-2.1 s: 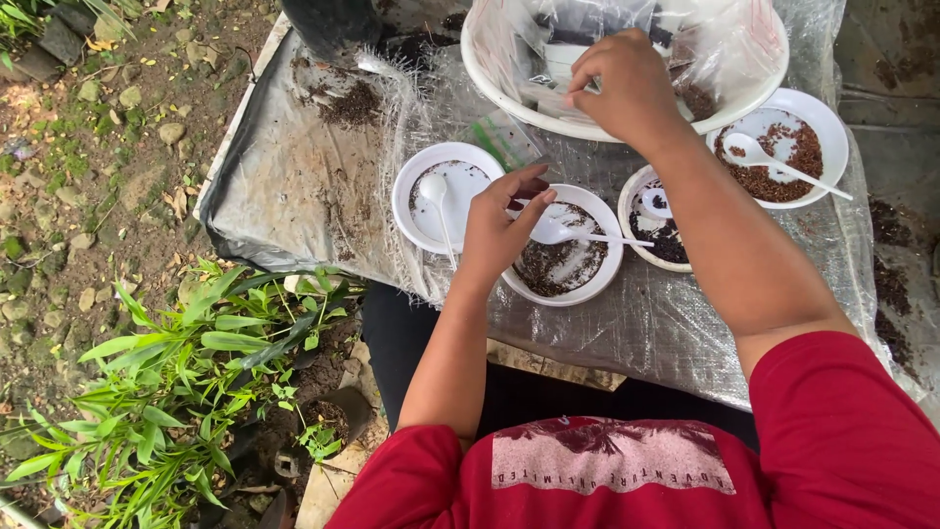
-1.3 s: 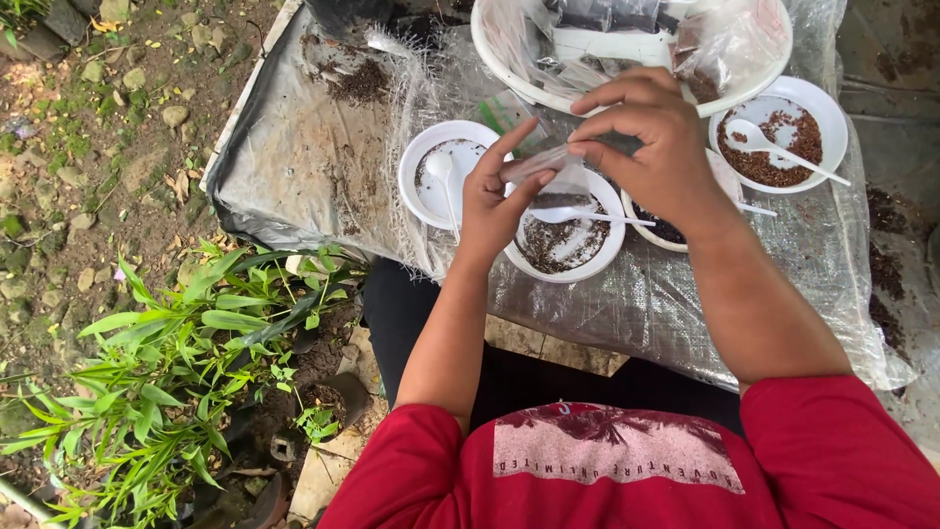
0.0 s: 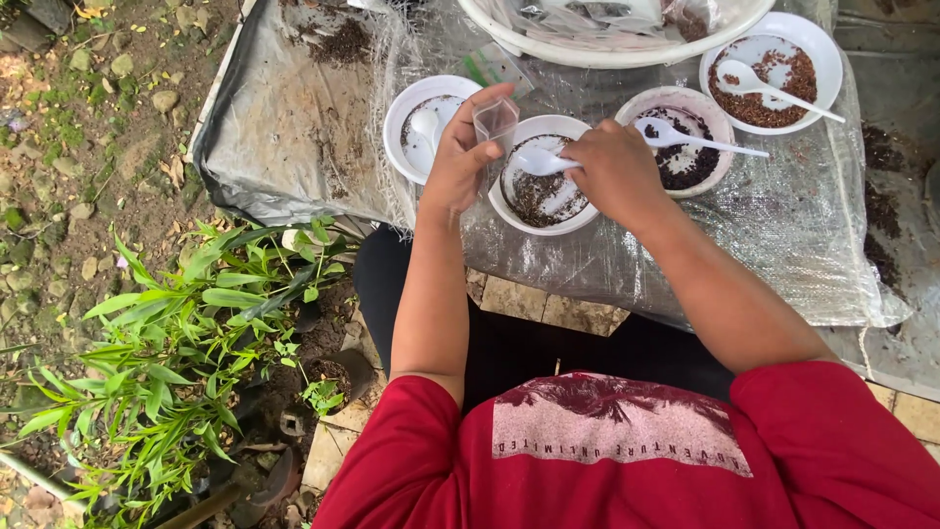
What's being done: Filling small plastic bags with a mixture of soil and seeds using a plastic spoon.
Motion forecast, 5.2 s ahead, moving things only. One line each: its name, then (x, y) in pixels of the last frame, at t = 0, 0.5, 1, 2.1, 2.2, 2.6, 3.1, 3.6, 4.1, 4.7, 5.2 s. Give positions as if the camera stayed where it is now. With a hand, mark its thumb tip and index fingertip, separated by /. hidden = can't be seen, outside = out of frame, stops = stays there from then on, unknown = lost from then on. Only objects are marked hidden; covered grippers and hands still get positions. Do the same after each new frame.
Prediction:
small clear zip bag (brown seeds): (495, 135) (473, 149) (471, 154) (488, 179) (491, 180) (489, 182) (502, 137) (529, 129) (525, 141) (557, 102) (563, 124)
white plastic spoon: (561, 163) (575, 112) (598, 83) (593, 201) (579, 205) (545, 193) (605, 118) (569, 99) (561, 169) stops
white bowl of brownish-green seeds: (548, 176) (549, 178) (561, 158) (557, 170) stops
left hand: (499, 147)/(508, 90) (481, 160)/(487, 106) (476, 162)/(483, 113) (497, 192)/(507, 139) (497, 192)/(509, 143) (498, 193)/(510, 146) (543, 149)/(504, 96) (567, 129)/(515, 81) (506, 148)/(535, 78) (541, 136)/(541, 117) (546, 140)/(549, 133)
right hand: (566, 174)/(562, 162) (577, 130)/(577, 120) (596, 99)/(598, 98) (625, 209)/(624, 213) (608, 214)/(607, 222) (554, 202)/(547, 200) (620, 131)/(608, 113) (599, 105)/(578, 94) (542, 167)/(540, 129) (551, 145)/(557, 127) (552, 147)/(561, 124)

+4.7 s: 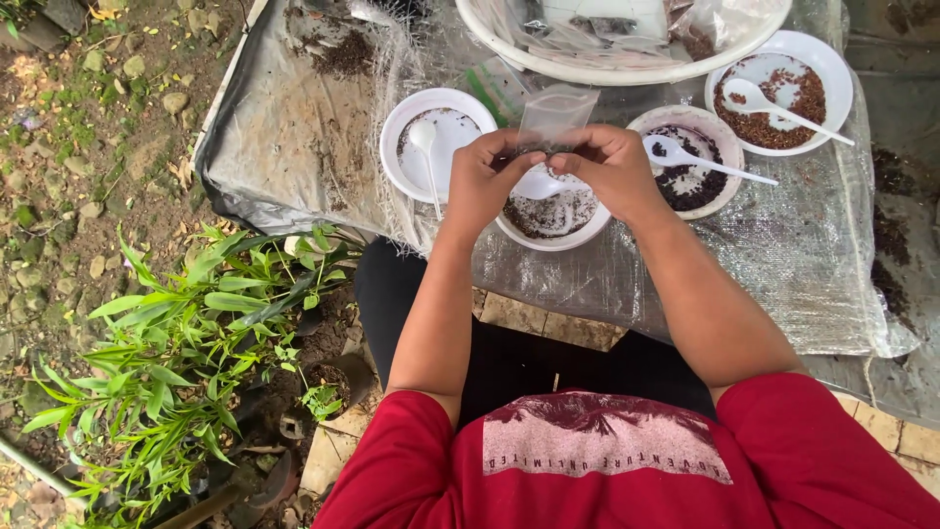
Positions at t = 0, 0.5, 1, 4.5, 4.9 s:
small clear zip bag (brown seeds): (555, 119) (561, 142) (613, 90) hidden hidden
left hand: (539, 153)/(538, 134) (543, 158)/(546, 150) (510, 128)/(514, 120) (524, 119)/(529, 108) (599, 124)/(576, 50)
right hand: (549, 162)/(556, 143) (550, 164)/(559, 142) (598, 90)/(606, 84) unknown

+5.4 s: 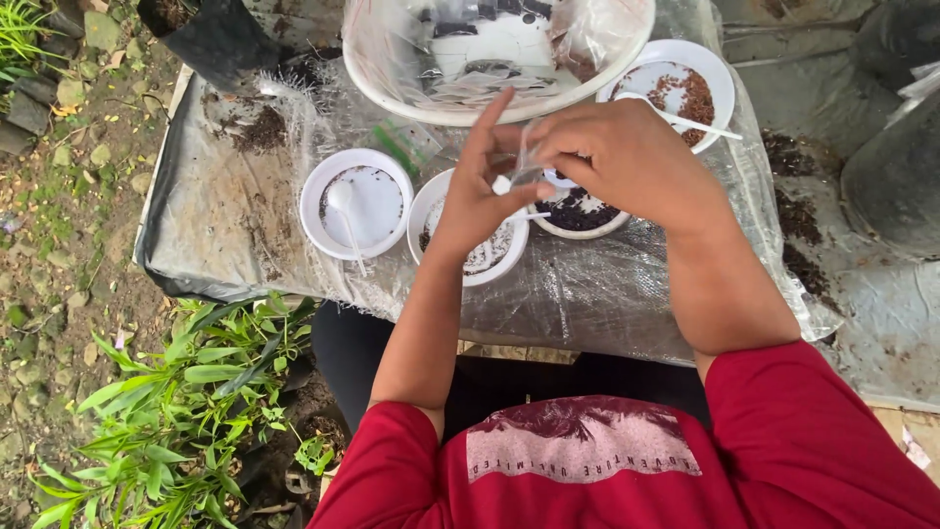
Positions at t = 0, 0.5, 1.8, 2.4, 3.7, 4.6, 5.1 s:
small clear zip bag (black seeds): (529, 153) (540, 201) (510, 175) (506, 174) (521, 172) (499, 172) (493, 156)
white plastic spoon: (561, 178) hidden (613, 196) (603, 174) (609, 150) (594, 161) (597, 172)
left hand: (548, 182)/(509, 96) (556, 222)/(559, 167) (518, 184)/(511, 140) (514, 183)/(508, 140) (539, 192)/(520, 146) (467, 175)/(480, 115) (478, 175)/(491, 122)
right hand: (541, 161)/(535, 172) (572, 214)/(574, 224) (642, 179)/(625, 187) (634, 159)/(619, 166) (630, 149)/(620, 144) (609, 161)/(601, 148) (514, 162)/(519, 153)

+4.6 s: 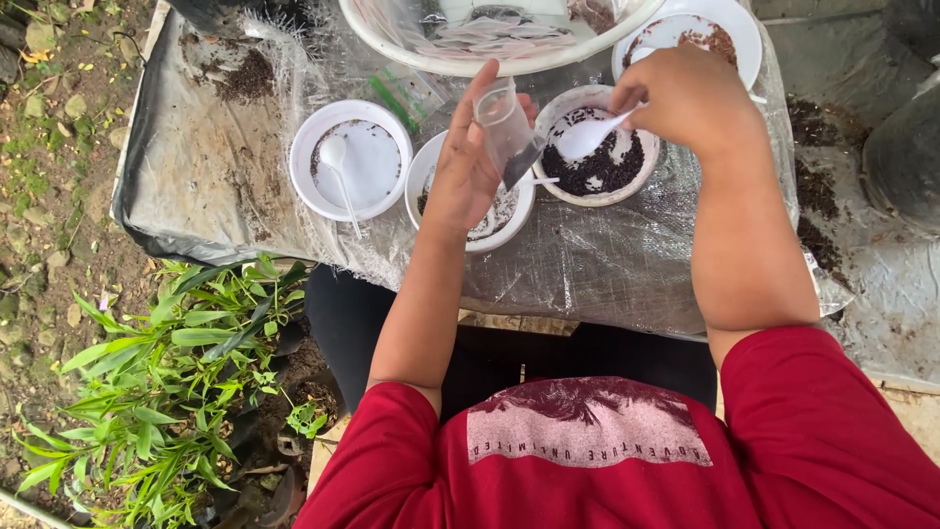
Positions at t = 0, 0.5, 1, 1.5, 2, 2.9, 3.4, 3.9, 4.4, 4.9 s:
small clear zip bag (black seeds): (507, 132) (501, 115) (510, 88) (514, 110) (511, 115) outside hidden hidden hidden hidden
small clear zip bag (black seeds): hidden hidden hidden hidden hidden hidden hidden outside (443, 119) (479, 151)
left hand: (473, 133)/(489, 68) (485, 134)/(501, 77) (495, 136)/(477, 95) (495, 145)/(482, 102) (492, 142)/(482, 102) (386, 103)/(409, 73) (384, 111)/(405, 75) (388, 104)/(386, 72) (444, 127)/(413, 80) (495, 157)/(458, 84)
right hand: (623, 126)/(614, 112) (522, 122)/(528, 113) (513, 136)/(511, 110) (505, 146)/(498, 119) (499, 135)/(496, 117) outside outside outside (462, 112)/(451, 95) (491, 152)/(490, 146)

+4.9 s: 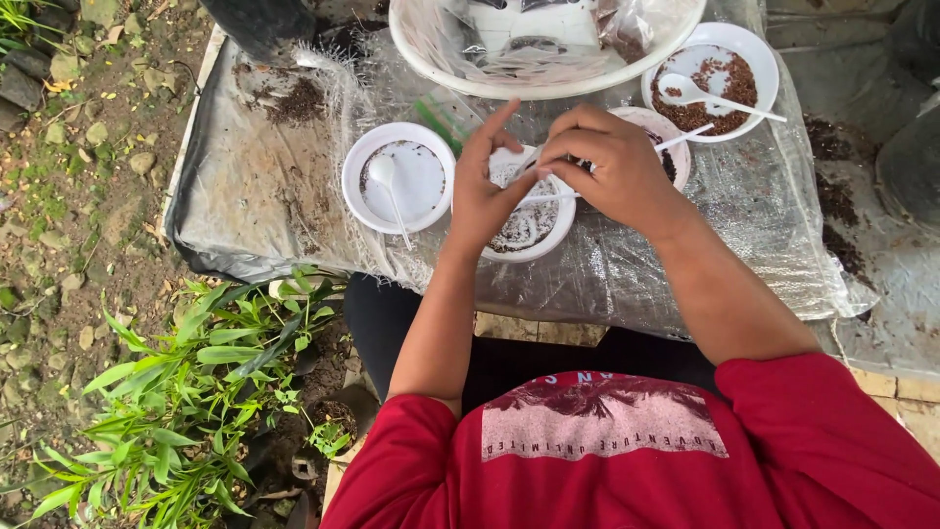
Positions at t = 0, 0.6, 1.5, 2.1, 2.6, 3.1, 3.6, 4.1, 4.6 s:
small clear zip bag (black seeds): (529, 165) (557, 192) (549, 171) (544, 172) (542, 172) (538, 169) (541, 166) (543, 155) (537, 159)
white plastic spoon: (664, 144) (664, 144) (667, 136) (697, 99) (672, 130) (666, 171) (622, 169) (613, 149) (588, 148)
left hand: (543, 171)/(512, 104) (558, 216)/(575, 154) (545, 187)/(560, 140) (541, 187)/(558, 140) (539, 186)/(554, 140) (538, 188)/(546, 132) (554, 192)/(549, 136) (570, 178)/(543, 128) (573, 172)/(534, 120)
right hand: (540, 166)/(540, 160) (573, 209)/(580, 207) (672, 147)/(671, 139) (690, 129)/(697, 136) (665, 156)/(679, 157) (678, 182)/(668, 178) (639, 175)/(625, 172) (633, 155)/(619, 144) (607, 155)/(596, 146)

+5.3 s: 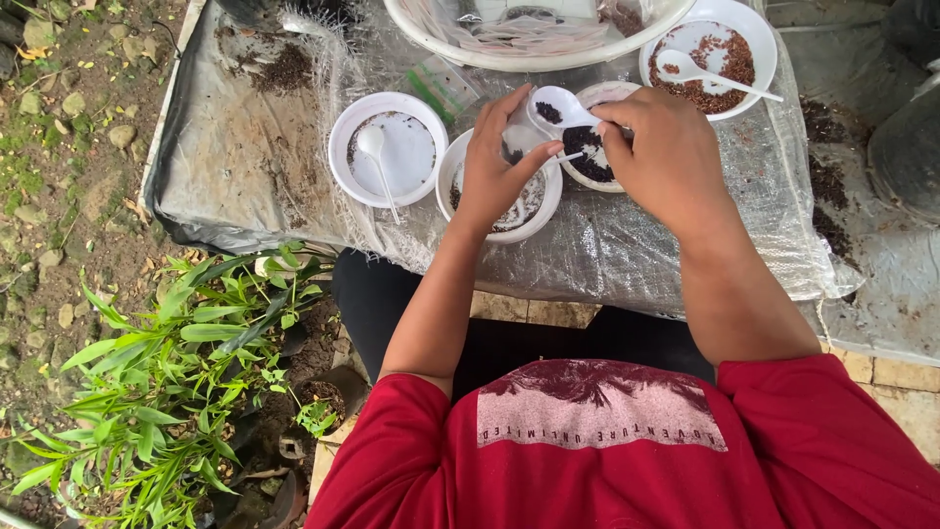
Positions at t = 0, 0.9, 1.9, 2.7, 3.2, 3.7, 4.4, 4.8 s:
small clear zip bag (black seeds): (524, 135) (527, 131) (523, 151) (507, 132) (536, 104) (517, 91) (539, 104) (529, 82)
white plastic spoon: (585, 118) (579, 109) (566, 106) (655, 162) stops
left hand: (559, 145)/(528, 86) (547, 139)/(532, 93) (510, 122)/(544, 128) (465, 117)/(524, 80) (524, 135)/(523, 128) (528, 136)/(518, 121) (519, 136)/(508, 90) (520, 131)/(515, 119)
right hand: (603, 125)/(593, 111) (597, 119)/(588, 101) (580, 124)/(567, 98) (562, 158)/(560, 124) (540, 124)/(547, 112) (539, 134)/(539, 112) (533, 136)/(534, 118) (532, 125)/(531, 115)

